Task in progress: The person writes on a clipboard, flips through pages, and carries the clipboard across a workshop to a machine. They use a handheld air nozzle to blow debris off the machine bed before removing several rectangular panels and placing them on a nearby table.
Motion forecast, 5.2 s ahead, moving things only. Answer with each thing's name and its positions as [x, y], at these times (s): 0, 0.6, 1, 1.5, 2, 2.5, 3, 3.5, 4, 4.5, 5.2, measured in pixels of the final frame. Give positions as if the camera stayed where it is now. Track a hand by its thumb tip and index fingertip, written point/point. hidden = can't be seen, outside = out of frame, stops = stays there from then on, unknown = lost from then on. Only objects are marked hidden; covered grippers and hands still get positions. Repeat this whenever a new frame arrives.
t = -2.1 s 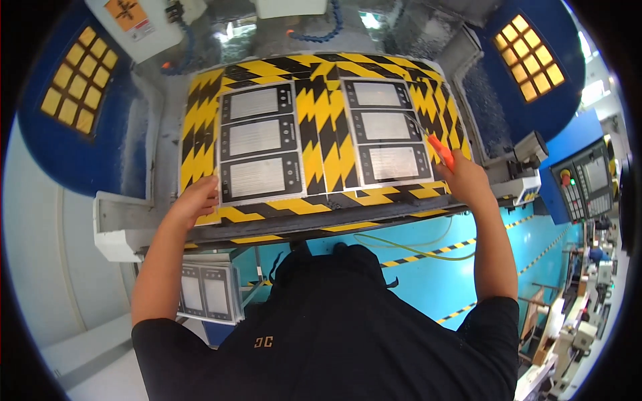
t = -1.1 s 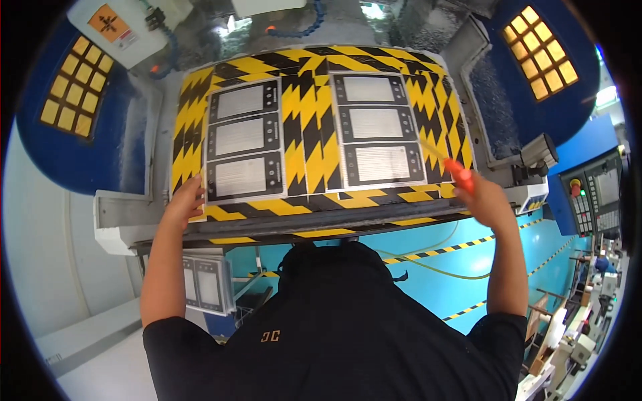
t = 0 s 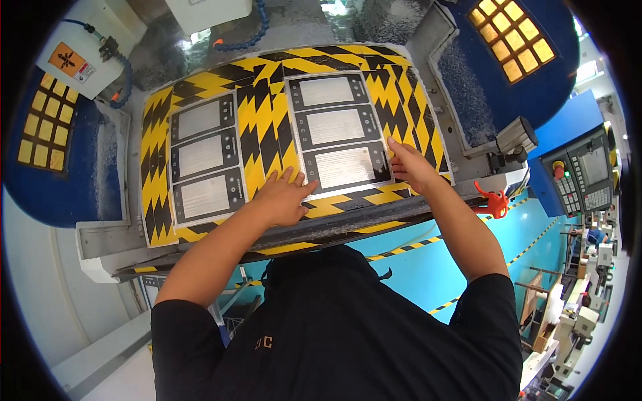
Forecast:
clear sheet with three black frames: [204, 156] [204, 156] [204, 156] [204, 156] [201, 157] [196, 158] [196, 157] [201, 154] [303, 131] [336, 125] [337, 124]
left hand: [303, 209]/[314, 180] [308, 188]/[307, 172] [305, 182]/[299, 167] [206, 189]/[198, 182] [182, 195]/[182, 199] [178, 193]/[180, 192] [180, 226]/[182, 212] [180, 227]/[187, 213] [229, 206]/[229, 174] [304, 200]/[313, 170] [305, 202]/[327, 183]
right hand: [390, 137]/[390, 149] [390, 138]/[391, 148] [387, 139]/[386, 148] [385, 151]/[391, 148] [241, 173]/[253, 169] [239, 165]/[252, 170] [234, 170]/[250, 170] [240, 173]/[249, 173] [363, 155]/[361, 146] [381, 151]/[383, 147] [383, 134]/[379, 145]

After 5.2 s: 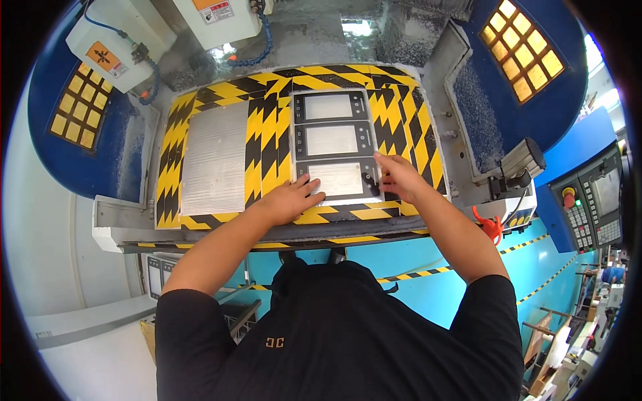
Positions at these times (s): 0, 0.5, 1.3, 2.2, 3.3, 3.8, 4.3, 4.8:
orange air blow gun: [491, 228] [491, 228] [491, 228] [491, 228] [491, 228] [491, 228] [491, 228] [480, 210]
clear sheet with three black frames: [333, 139] [333, 138] [332, 137] [332, 138] [332, 138] [330, 137] [274, 171] [186, 355]
clear sheet with three black frames: [333, 141] [331, 139] [332, 139] [329, 139] [329, 138] [328, 138] [264, 180] [186, 357]
left hand: [297, 210]/[320, 195] [294, 203]/[318, 191] [291, 203]/[305, 180] [294, 204]/[302, 180] [292, 187]/[288, 176] [304, 179]/[305, 179] [254, 220]/[254, 193] [212, 380]/[206, 373]
right hand: [376, 151]/[377, 163] [370, 161]/[375, 167] [384, 163]/[388, 171] [382, 169]/[382, 179] [384, 166]/[381, 176] [384, 168]/[382, 174] [432, 224]/[422, 218] [468, 191]/[474, 184]

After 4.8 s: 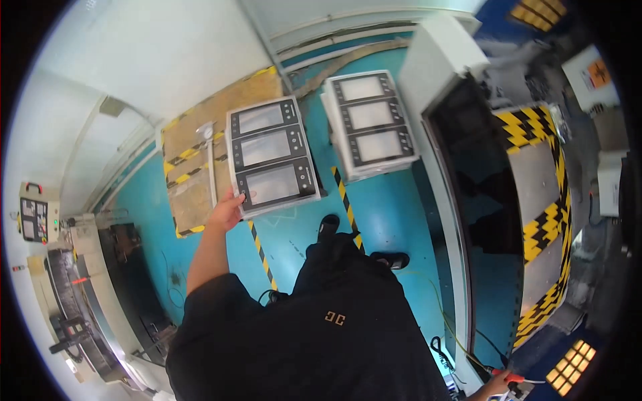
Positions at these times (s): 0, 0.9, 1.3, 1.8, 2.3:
orange air blow gun: [512, 378] [251, 162] [307, 214] [403, 312] [552, 263]
left hand: [246, 197]/[246, 182] [255, 223]/[247, 189] [262, 213]/[258, 184] [373, 166]/[376, 163] [363, 175]/[374, 137]
right hand: [513, 364]/[516, 366] [270, 177]/[286, 175] [325, 238]/[344, 235] [387, 320]/[402, 316] [530, 272]/[536, 276]

